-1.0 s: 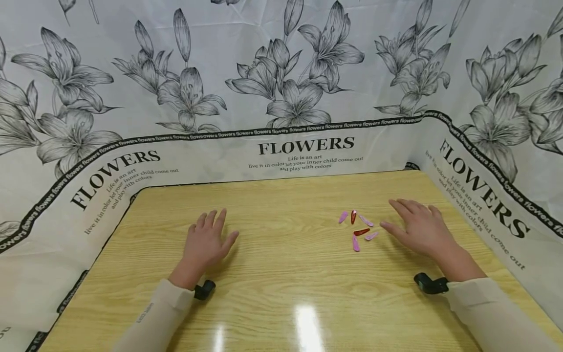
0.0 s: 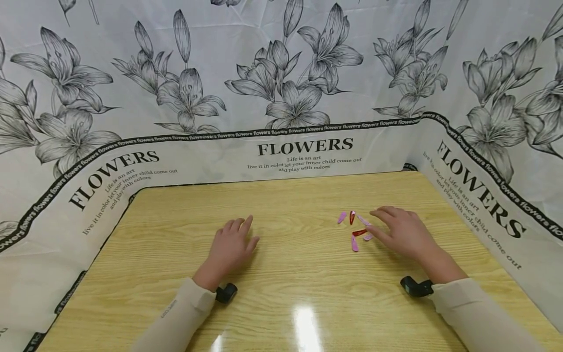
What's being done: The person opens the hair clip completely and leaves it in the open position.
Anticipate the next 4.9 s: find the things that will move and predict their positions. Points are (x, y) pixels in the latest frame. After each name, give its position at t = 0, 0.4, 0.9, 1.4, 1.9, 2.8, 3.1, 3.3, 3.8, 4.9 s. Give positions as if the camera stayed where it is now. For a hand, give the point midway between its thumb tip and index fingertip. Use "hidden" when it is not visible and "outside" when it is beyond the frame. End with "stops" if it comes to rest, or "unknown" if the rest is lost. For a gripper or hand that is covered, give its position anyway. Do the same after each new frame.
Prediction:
left hand: (264, 227) (271, 230) (283, 236) (293, 241) (302, 244) (319, 249) (324, 252) (326, 253) (335, 254) (345, 255)
right hand: (378, 220) (374, 224) (371, 230) (366, 233) stops

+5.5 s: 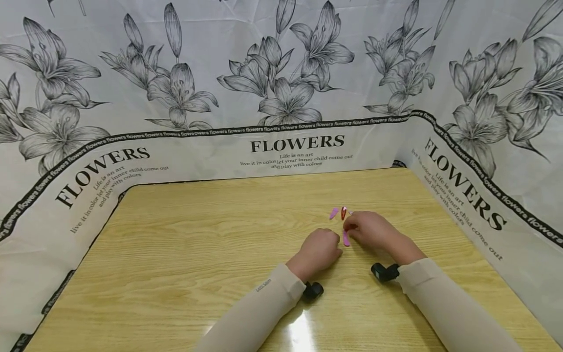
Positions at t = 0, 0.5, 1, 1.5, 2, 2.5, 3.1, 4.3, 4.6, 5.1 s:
pink snap hair clip: (346, 240) (346, 240) (346, 240) (348, 241) (347, 240) (346, 236) (346, 234) (333, 225) (327, 224) (320, 224)
left hand: (344, 250) (349, 246) (350, 244) (350, 244) (349, 241) (351, 239) (350, 239) (337, 224) (331, 222) (324, 221)
right hand: (354, 231) (353, 231) (353, 232) (353, 233) (353, 229) (357, 228) (359, 227) (348, 224) (342, 224) (335, 224)

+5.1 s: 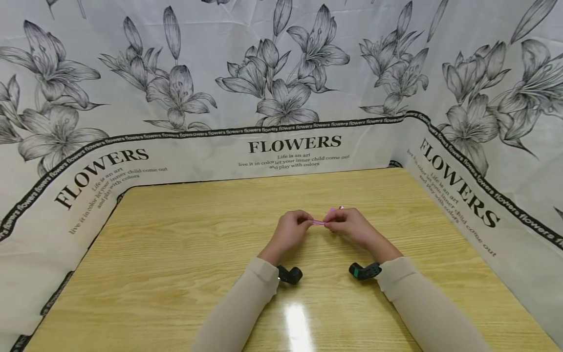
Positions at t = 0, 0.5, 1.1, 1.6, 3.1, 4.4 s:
pink snap hair clip: (318, 223) (307, 222) (293, 224) (289, 225) stops
left hand: (322, 221) (310, 220) (296, 222) (292, 225) stops
right hand: (332, 223) (321, 222) (308, 225) (304, 224) stops

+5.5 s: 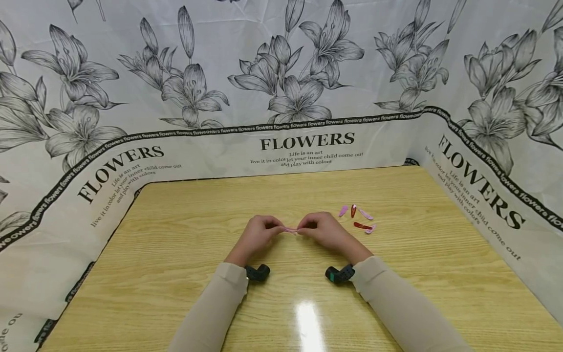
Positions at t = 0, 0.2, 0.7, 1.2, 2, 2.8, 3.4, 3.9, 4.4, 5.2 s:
left hand: (294, 227) (293, 230) (290, 234) (290, 236) (290, 236) (290, 235) (294, 228) (306, 227) (318, 224) (333, 222)
right hand: (306, 230) (305, 232) (303, 234) (302, 236) (303, 237) (303, 237) (309, 230) (323, 227) (338, 223) (357, 221)

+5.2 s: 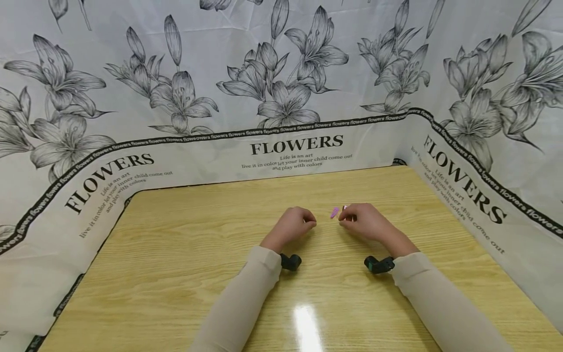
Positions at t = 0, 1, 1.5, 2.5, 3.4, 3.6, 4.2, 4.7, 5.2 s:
red snap hair clip: (354, 227) (354, 227) (354, 227) (353, 226) (353, 226) (353, 226) (352, 223) (349, 220) (342, 219)
left hand: (324, 223) (337, 224) (345, 224) (354, 225) (352, 227) (352, 226) (352, 224) (348, 221) (343, 219)
right hand: (348, 221) (365, 223) (369, 225) (368, 228) (368, 228) (369, 227) (369, 223) (364, 222) (358, 221)

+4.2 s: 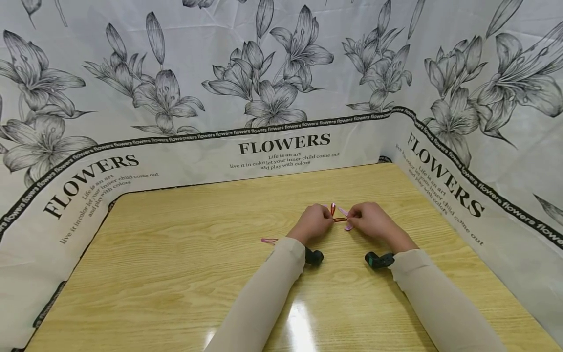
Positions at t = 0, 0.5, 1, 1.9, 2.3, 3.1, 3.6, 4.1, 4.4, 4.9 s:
red snap hair clip: (340, 220) (337, 218) (330, 217) (317, 213) (310, 214) (299, 215) (294, 218) (290, 221) stops
left hand: (340, 221) (336, 219) (331, 217) (320, 216) (314, 216) (302, 216) (297, 218) (293, 221) stops
right hand: (357, 220) (352, 219) (346, 218) (332, 214) (325, 213) (314, 215) (308, 217) (304, 220) stops

